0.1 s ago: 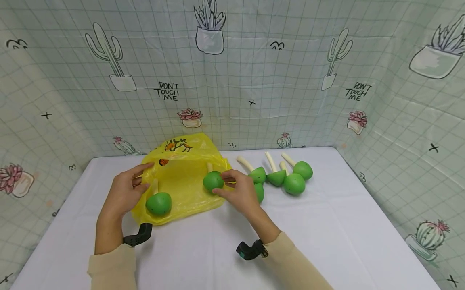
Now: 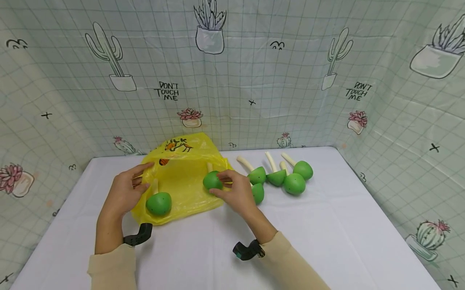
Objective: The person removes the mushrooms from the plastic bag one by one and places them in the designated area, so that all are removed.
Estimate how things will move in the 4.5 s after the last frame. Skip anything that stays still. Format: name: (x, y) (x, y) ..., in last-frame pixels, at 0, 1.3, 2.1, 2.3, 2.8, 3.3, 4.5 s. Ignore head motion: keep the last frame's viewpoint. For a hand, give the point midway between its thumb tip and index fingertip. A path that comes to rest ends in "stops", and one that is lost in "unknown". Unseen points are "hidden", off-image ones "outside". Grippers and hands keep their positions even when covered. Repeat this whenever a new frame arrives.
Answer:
green toy mushroom with white stem: (158, 201) (158, 201) (158, 201) (158, 201) (159, 201) (158, 200) (174, 190)
right hand: (216, 183) (184, 189) (171, 197) (167, 199) (165, 200) (163, 201) (180, 190)

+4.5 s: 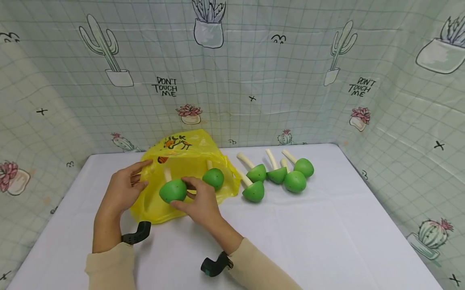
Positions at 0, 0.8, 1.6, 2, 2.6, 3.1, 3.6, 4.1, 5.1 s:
green toy mushroom with white stem: (173, 188) (187, 187) (208, 182) (222, 177) (247, 174) (262, 173) (274, 177) (277, 180) (277, 189)
right hand: (179, 189) (194, 188) (215, 184) (229, 179) (253, 176) (268, 176) (279, 178) (282, 183) (282, 191)

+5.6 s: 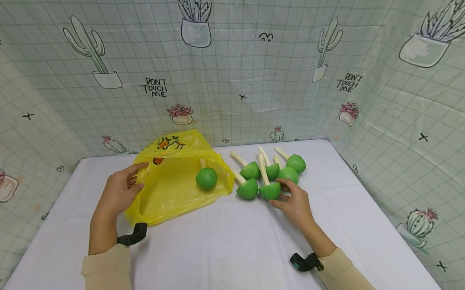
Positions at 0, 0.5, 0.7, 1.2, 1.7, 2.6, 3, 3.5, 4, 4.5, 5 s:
right hand: (274, 190) (274, 191) (274, 191) (276, 191) (278, 186) (244, 172) (229, 171) (213, 173) (211, 176) (209, 177) (204, 178)

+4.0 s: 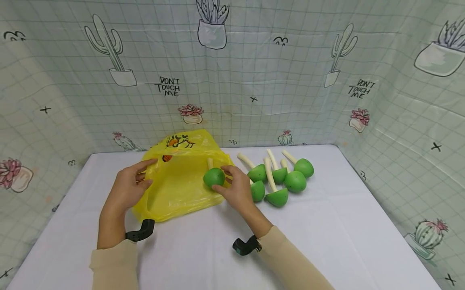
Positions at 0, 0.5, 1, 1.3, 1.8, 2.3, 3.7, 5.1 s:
right hand: (219, 176) (218, 177) (213, 178) (211, 178) (210, 178) (210, 178) (214, 178) (228, 179)

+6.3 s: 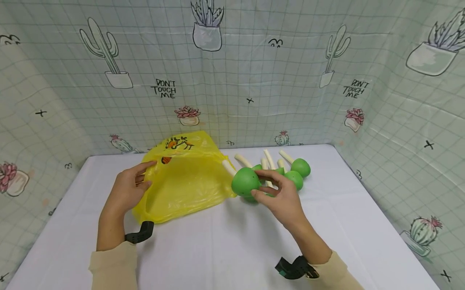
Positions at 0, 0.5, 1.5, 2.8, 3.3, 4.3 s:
green toy mushroom with white stem: (244, 180) (269, 178) (294, 182) (298, 193) (297, 196) (295, 199)
right hand: (255, 181) (279, 180) (304, 183) (308, 196) (305, 197) (304, 200)

